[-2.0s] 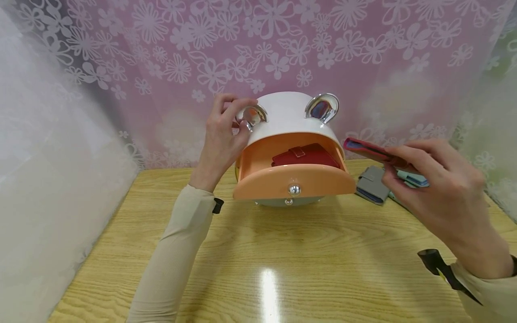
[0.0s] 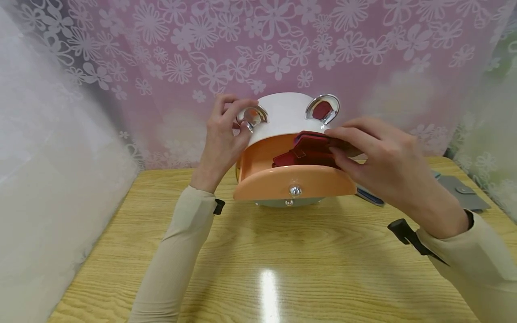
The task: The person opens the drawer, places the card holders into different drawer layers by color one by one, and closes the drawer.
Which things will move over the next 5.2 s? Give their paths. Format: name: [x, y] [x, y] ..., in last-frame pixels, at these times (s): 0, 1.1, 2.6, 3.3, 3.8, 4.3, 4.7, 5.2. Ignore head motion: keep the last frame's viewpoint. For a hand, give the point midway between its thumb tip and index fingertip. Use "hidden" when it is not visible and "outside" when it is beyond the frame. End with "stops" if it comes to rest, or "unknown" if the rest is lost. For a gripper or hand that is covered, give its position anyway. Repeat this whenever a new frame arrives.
red card holder: [322, 142] [297, 140] [302, 159] stops
orange drawer: [295, 179] [295, 179] [295, 179] [295, 179] [295, 179] [290, 180] [289, 178] [286, 172]
right hand: [335, 146] [307, 141] [320, 151] [311, 183] [303, 195] [297, 191] [301, 189] [297, 184]

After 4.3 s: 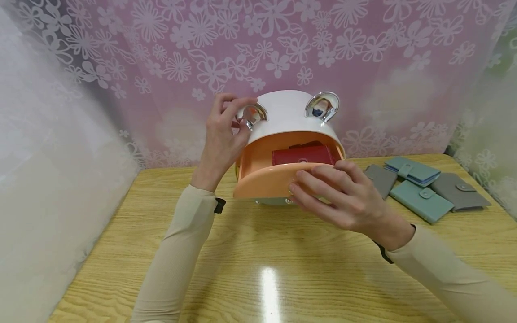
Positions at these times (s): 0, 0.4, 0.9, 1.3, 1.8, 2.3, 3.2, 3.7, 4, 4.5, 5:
orange drawer: [289, 178] [289, 176] [286, 170] [285, 166] [285, 162] [285, 161] [285, 158] [285, 156] stops
right hand: [297, 189] [301, 186] [297, 181] [296, 178] [298, 172] [297, 170] [296, 167] [296, 165] [295, 164] [293, 162] [293, 159]

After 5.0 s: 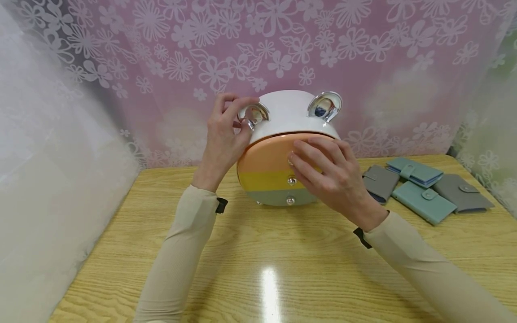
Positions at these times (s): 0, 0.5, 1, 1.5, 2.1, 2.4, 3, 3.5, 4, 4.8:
right hand: [295, 160] [295, 158] [296, 157] [296, 156] [294, 177] [293, 187] stops

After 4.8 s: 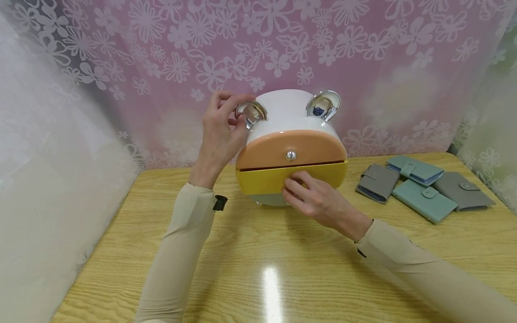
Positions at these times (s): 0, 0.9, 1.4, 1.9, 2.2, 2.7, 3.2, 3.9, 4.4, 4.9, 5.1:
yellow drawer: [288, 179] [291, 183] [291, 183] [292, 185] [293, 187] [294, 189] [295, 192] [296, 196] stops
right hand: [291, 190] [293, 194] [295, 193] [295, 196] [296, 199] [296, 201] [297, 207] [298, 214] unknown

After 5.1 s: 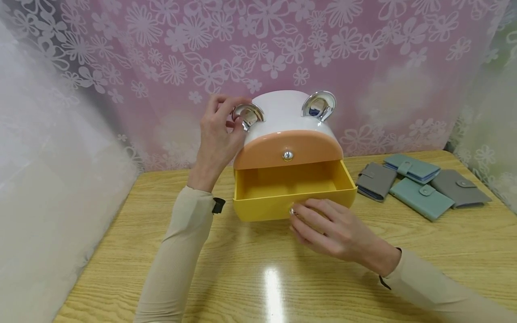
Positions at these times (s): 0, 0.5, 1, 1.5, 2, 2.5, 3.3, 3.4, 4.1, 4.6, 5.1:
right hand: [296, 221] [319, 211] [340, 200] [358, 193] [375, 185] [380, 180] [375, 179] [373, 179] [368, 186] [366, 188] [363, 187]

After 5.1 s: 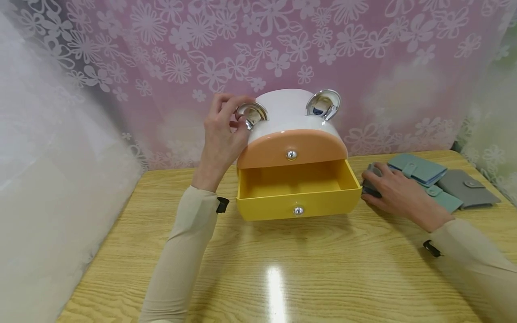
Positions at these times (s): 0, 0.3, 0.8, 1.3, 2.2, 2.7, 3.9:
gray card holder: [372, 181] [373, 181] [374, 172] [377, 173] [386, 175] [391, 172] [404, 160]
right hand: [367, 187] [371, 186] [381, 179] [385, 176] [393, 178] [400, 174] [425, 159]

